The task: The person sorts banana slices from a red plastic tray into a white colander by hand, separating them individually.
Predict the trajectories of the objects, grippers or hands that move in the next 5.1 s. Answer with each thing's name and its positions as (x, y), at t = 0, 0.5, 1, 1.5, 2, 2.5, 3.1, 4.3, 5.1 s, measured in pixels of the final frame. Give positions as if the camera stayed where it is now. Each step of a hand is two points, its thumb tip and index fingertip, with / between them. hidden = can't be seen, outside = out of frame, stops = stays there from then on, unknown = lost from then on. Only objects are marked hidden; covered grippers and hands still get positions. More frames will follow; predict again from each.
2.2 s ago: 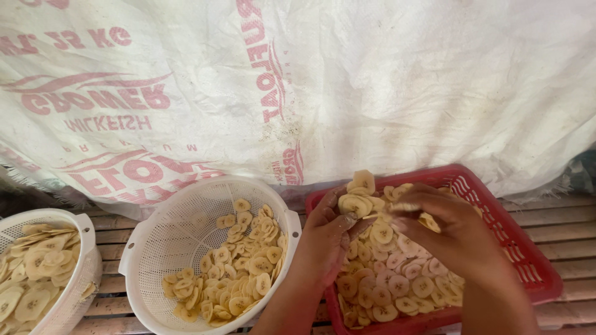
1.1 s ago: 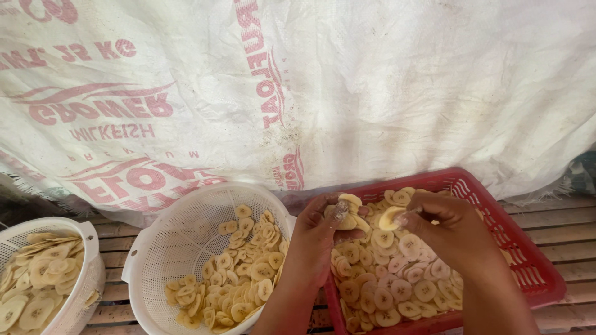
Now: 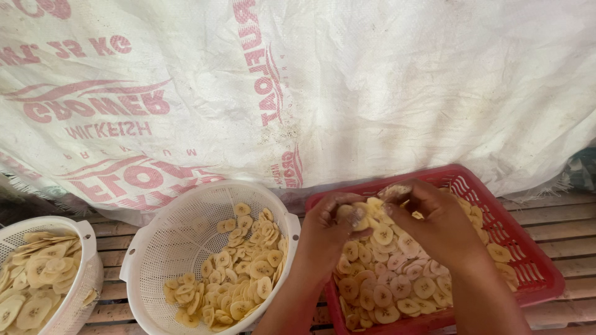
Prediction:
handful of banana slices: (363, 213) (345, 201) (355, 202) (356, 204) (363, 203) (350, 194) (353, 194) (374, 207) (355, 201)
left hand: (358, 212)/(364, 202) (337, 203)/(340, 180) (338, 206)/(348, 180) (336, 204)/(355, 185) (347, 212)/(358, 183) (335, 213)/(338, 175) (333, 200)/(338, 175) (357, 212)/(359, 185) (344, 202)/(347, 196)
right hand: (387, 208)/(389, 205) (372, 211)/(371, 198) (362, 224)/(354, 199) (365, 217)/(361, 201) (376, 202)/(375, 189) (384, 213)/(377, 200) (384, 227)/(383, 207) (397, 195)/(393, 186) (408, 195)/(405, 185)

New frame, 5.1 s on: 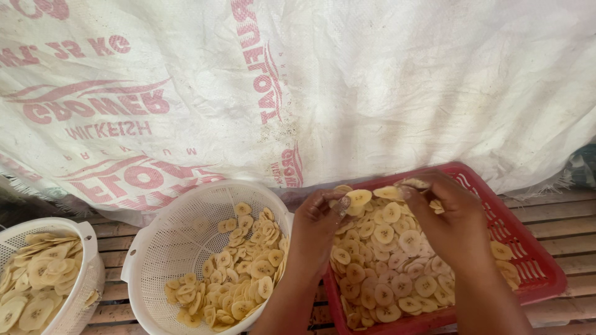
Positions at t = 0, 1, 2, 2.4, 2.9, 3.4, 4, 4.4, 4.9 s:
handful of banana slices: (354, 200) (358, 199) (351, 198) (361, 203) (362, 208) (369, 206) (364, 209) hidden hidden
left hand: (344, 202)/(346, 195) (347, 205)/(346, 185) (343, 203)/(343, 192) (348, 205)/(352, 197) (346, 208)/(355, 199) (352, 213)/(361, 203) (346, 206)/(352, 195) (233, 209)/(226, 214) (242, 244)/(226, 249)
right hand: (407, 194)/(405, 184) (395, 197)/(392, 182) (384, 209)/(380, 196) (381, 207)/(376, 199) (378, 206)/(375, 205) (384, 202)/(377, 201) (375, 205)/(368, 198) (378, 203)/(369, 190) (377, 202)/(370, 192)

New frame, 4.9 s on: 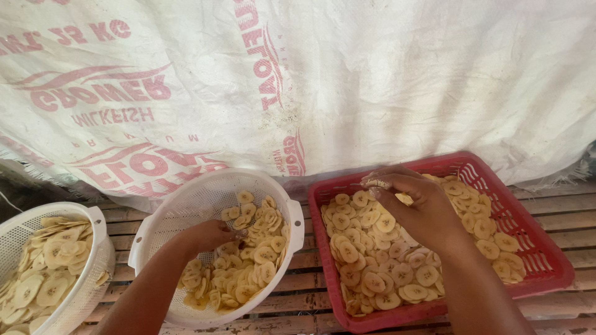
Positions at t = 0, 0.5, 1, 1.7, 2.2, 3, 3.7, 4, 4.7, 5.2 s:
handful of banana slices: hidden (230, 253) (226, 257) (234, 266) (245, 268) (299, 198) (333, 181) (336, 181) (332, 183) (332, 176)
left hand: (244, 233)/(230, 239) (235, 264)/(230, 255) (233, 276)/(234, 247) (237, 284)/(243, 266) (247, 286)/(257, 267) (300, 194)/(308, 186) (322, 185)/(330, 171) (330, 189)/(333, 174) (326, 187)/(327, 171) (326, 184)/(329, 169)
right hand: (374, 192)/(367, 182) (377, 191)/(369, 180) (378, 191)/(371, 179) (378, 190)/(371, 179) (379, 189)/(373, 180) (375, 193)/(367, 181) (350, 211)/(343, 193) (349, 213)/(341, 190) (372, 186)/(364, 178) (350, 211)/(340, 191)

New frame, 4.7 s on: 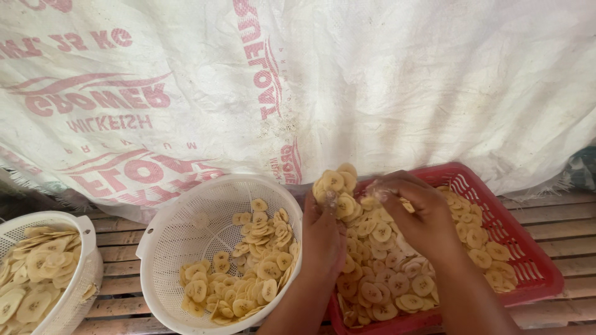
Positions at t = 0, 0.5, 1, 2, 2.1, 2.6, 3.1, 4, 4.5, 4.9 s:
handful of banana slices: (337, 191) (338, 184) (342, 186) (336, 183) (335, 184) (353, 195) (353, 197) (353, 188) (352, 188) (346, 186)
left hand: (332, 195)/(332, 179) (332, 192)/(334, 177) (334, 195)/(334, 178) (344, 197)/(333, 174) (339, 195)/(330, 174) (350, 200)/(352, 183) (348, 199)/(358, 183) (335, 200)/(354, 176) (336, 198)/(358, 188) (322, 194)/(345, 178)
right hand: (379, 194)/(371, 187) (356, 219)/(347, 199) (362, 207)/(356, 196) (370, 205)/(364, 187) (372, 206)/(370, 206) (393, 189)/(387, 174) (371, 210)/(360, 188) (356, 214)/(364, 185) (359, 212)/(359, 188) (363, 223)/(356, 202)

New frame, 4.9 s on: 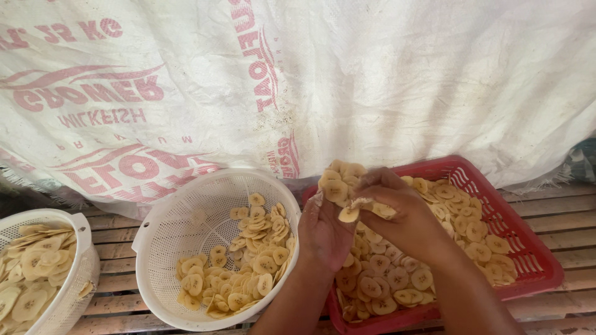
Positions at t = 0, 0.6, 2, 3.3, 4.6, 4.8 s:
handful of banana slices: (342, 182) (327, 179) (340, 185) (348, 189) (339, 182) (345, 182)
left hand: (318, 190)/(341, 174) (311, 189)/(325, 168) (320, 192)/(338, 175) (335, 194)/(341, 170) (314, 190)/(335, 175) (326, 193)/(335, 176)
right hand: (358, 219)/(352, 199) (367, 201)/(364, 190) (375, 210)/(368, 194) (366, 201)/(367, 174) (373, 221)/(362, 206) (368, 231)/(359, 217)

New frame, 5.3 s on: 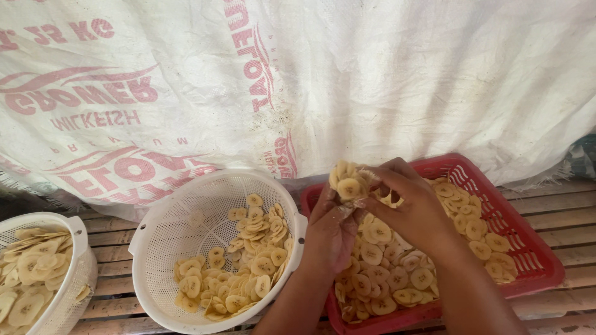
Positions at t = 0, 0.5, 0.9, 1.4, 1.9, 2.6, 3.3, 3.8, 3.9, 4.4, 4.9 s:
handful of banana slices: (350, 181) (336, 178) (347, 181) (345, 182) (345, 182) (333, 179) (330, 178) (329, 177) (325, 176) (344, 180) (343, 180)
left hand: (348, 204)/(349, 173) (328, 195)/(334, 169) (336, 195)/(346, 174) (336, 196)/(346, 174) (336, 196)/(345, 173) (321, 189)/(333, 168) (318, 192)/(325, 165) (324, 197)/(322, 167) (319, 193)/(319, 164) (338, 198)/(340, 171) (341, 199)/(337, 172)
right hand: (362, 204)/(363, 172) (377, 220)/(361, 197) (359, 203)/(359, 177) (357, 210)/(356, 184) (357, 210)/(356, 186) (351, 226)/(349, 211) (355, 217)/(348, 204) (361, 220)/(353, 200) (360, 219)/(354, 210) (357, 206)/(356, 186) (364, 194)/(365, 175)

